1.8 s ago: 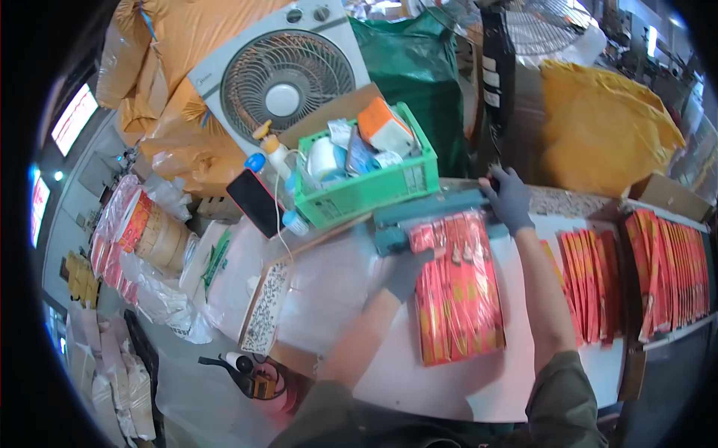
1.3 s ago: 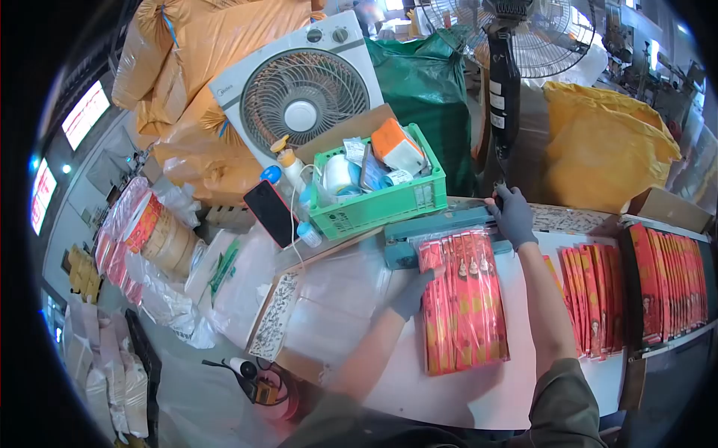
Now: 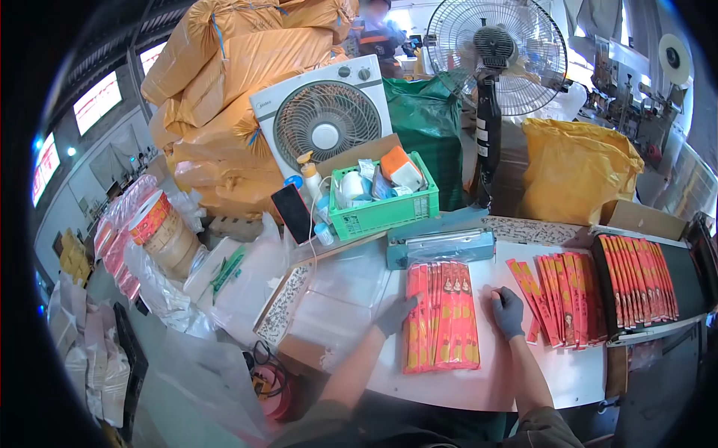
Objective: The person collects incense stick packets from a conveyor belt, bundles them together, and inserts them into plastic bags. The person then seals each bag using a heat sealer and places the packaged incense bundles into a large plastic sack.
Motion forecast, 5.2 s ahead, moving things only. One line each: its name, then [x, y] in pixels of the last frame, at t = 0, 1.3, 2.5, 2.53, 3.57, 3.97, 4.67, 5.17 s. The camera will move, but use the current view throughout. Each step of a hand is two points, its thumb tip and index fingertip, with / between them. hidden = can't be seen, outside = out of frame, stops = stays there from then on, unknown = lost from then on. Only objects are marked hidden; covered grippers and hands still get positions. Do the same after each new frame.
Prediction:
clear bag of red incense packets: [441, 315] [442, 316] [415, 318] [417, 318] [410, 315] stops
bundle of red incense packets: [563, 299] [563, 299] [562, 298] [565, 298] [557, 292] [554, 299] [514, 332] [524, 331]
left hand: [419, 296]/[422, 302] [421, 296]/[423, 300] [394, 293]/[387, 285] [401, 290]/[394, 279] [491, 305]/[489, 299] [529, 297]/[517, 278] [519, 326]/[522, 327] [493, 387]/[484, 338]
right hand: [495, 294]/[495, 295] [496, 293]/[496, 295] [583, 278]/[591, 274] [594, 278]/[606, 272] [633, 262]/[633, 259] [582, 281]/[590, 263] [526, 323]/[530, 316] [488, 393]/[503, 363]

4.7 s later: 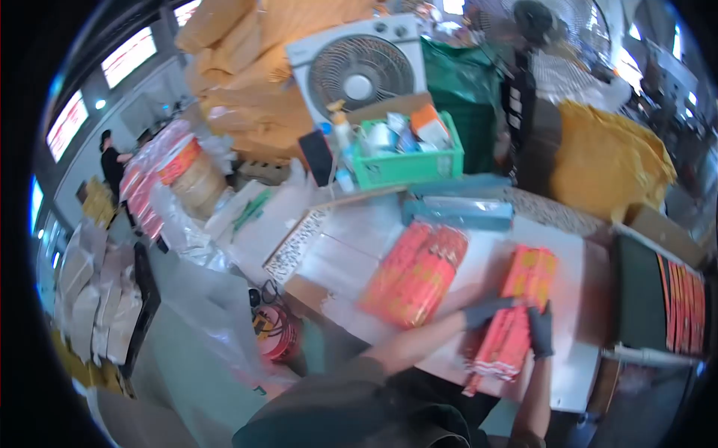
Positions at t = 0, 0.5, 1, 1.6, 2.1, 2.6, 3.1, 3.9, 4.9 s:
bundle of red incense packets: [516, 314] [519, 315] [497, 320] [428, 370] [418, 368] [409, 358] stops
left hand: [520, 306]/[523, 308] [475, 361]/[479, 307] [484, 354]/[493, 277] [448, 346]/[458, 317] [427, 328]/[437, 319] [336, 257]/[331, 254] [334, 257]/[332, 253] [328, 260]/[329, 257] [332, 246]/[330, 245]
right hand: [529, 305]/[534, 299] [471, 367]/[494, 339] [479, 351]/[556, 288] [446, 332]/[437, 311] [426, 321]/[416, 320] [415, 311]/[407, 311] stops

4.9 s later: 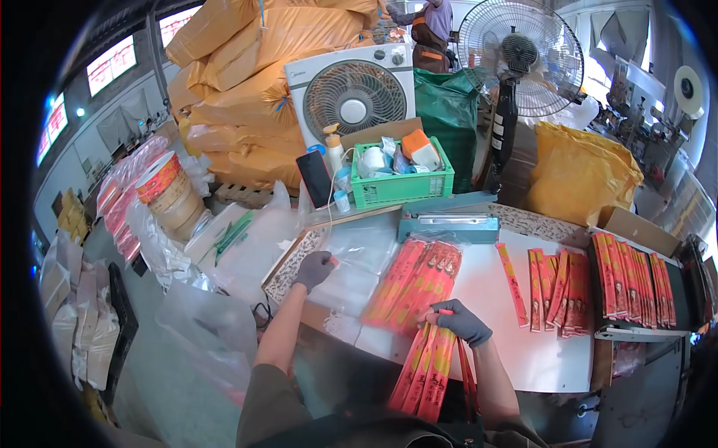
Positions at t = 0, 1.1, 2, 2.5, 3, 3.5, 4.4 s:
bundle of red incense packets: [427, 366] [423, 370] [428, 369] [437, 374] [446, 363] [487, 286] [456, 297]
clear plastic bag: [351, 264] [358, 265] [375, 303] [423, 293] [445, 347] [490, 279] [457, 290]
left hand: [335, 264]/[331, 264] [379, 274]/[384, 274] [355, 297]/[360, 298] [448, 353]/[442, 346] [415, 407]/[409, 400] [473, 246]/[466, 236] [460, 265]/[462, 255]
right hand: [431, 319]/[421, 320] [422, 317]/[412, 313] [431, 320]/[427, 322] [465, 319]/[463, 295] [451, 396]/[452, 386] [557, 296]/[557, 284] [483, 193]/[497, 181]

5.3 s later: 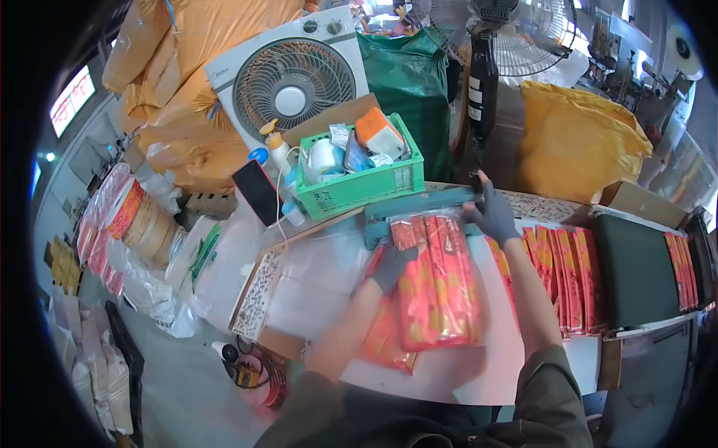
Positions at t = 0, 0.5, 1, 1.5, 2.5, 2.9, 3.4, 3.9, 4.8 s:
bundle of red incense packets: [438, 280] [432, 294] stops
clear plastic bag: [438, 276] [433, 290] stops
bundle of red incense packets: [560, 279] [550, 279] [496, 393] [548, 340] [429, 408] [426, 407] [432, 407] [442, 409] [447, 420]
clear plastic bag: hidden hidden hidden hidden [318, 298] [318, 295] [317, 313] [357, 355] [378, 358]
left hand: [421, 249]/[412, 238] [514, 283]/[515, 261] [500, 392]/[501, 374] [530, 382]/[533, 318] [307, 300]/[303, 295] [298, 297]/[297, 294] [308, 314]/[318, 314] [387, 337]/[390, 339] [417, 337]/[418, 335]
right hand: [471, 203]/[482, 182] [580, 264]/[595, 262] [510, 403]/[522, 371] [532, 379]/[574, 317] [431, 355]/[430, 351] [428, 354]/[428, 350] [432, 357]/[423, 342] [443, 362]/[437, 339] [461, 366]/[454, 348]

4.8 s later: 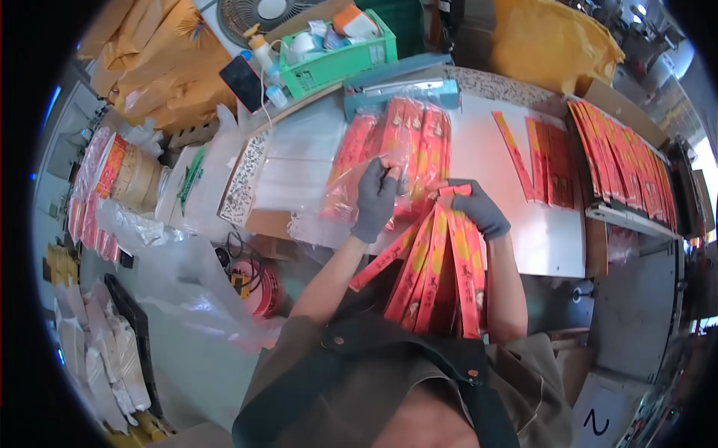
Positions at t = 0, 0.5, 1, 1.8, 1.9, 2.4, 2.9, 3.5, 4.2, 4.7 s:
bundle of red incense packets: [435, 269] [431, 263] [438, 263] [435, 257] [442, 248] [511, 172] [452, 154] [420, 145] [407, 161] [400, 154]
clear plastic bag: [359, 199] [359, 194] [364, 196] [440, 216] [443, 226] [516, 168] [452, 138] [419, 139] [409, 152] [400, 147]
bundle of red incense packets: [544, 162] [544, 162] [544, 162] [544, 162] [544, 162] [544, 162] [544, 162] [544, 162] [544, 162] [558, 137]
left hand: [396, 172]/[397, 170] [406, 209]/[405, 206] [388, 179]/[389, 180] [416, 296]/[395, 293] [418, 280]/[401, 276] [482, 119]/[477, 112] [457, 151]/[452, 123] [401, 95]/[400, 95] [391, 112]/[376, 96] [516, 139]/[501, 122]
right hand: [442, 201]/[433, 186] [428, 196]/[425, 183] [440, 200]/[434, 195] [443, 298]/[444, 280] [460, 293]/[461, 275] [592, 175]/[604, 162] [464, 68]/[476, 53] [432, 58]/[440, 57] [508, 94]/[523, 80] [552, 146]/[567, 134]

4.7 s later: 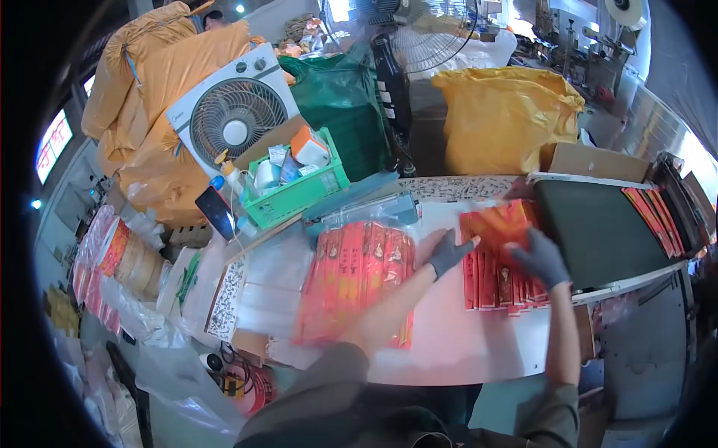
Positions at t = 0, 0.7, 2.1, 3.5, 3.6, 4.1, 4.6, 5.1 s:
bundle of red incense packets: [503, 252] [459, 326] [355, 403] [363, 395] [361, 396] [373, 404] [395, 388] [386, 403]
clear plastic bag: hidden hidden hidden [273, 296] [261, 294] [311, 324] [368, 313] [425, 362]
left hand: [476, 245]/[461, 228] [469, 311]/[469, 301] [372, 375]/[383, 346] [246, 288]/[253, 288] [245, 289]/[254, 291] [326, 313]/[329, 310] [386, 393]/[373, 387] [379, 340]/[375, 328]
right hand: [510, 250]/[528, 227] [479, 313]/[488, 290] [378, 343]/[376, 341] [376, 333]/[380, 334] [374, 332]/[377, 333] [385, 342]/[386, 336] [420, 374]/[412, 360] [501, 375]/[497, 362]

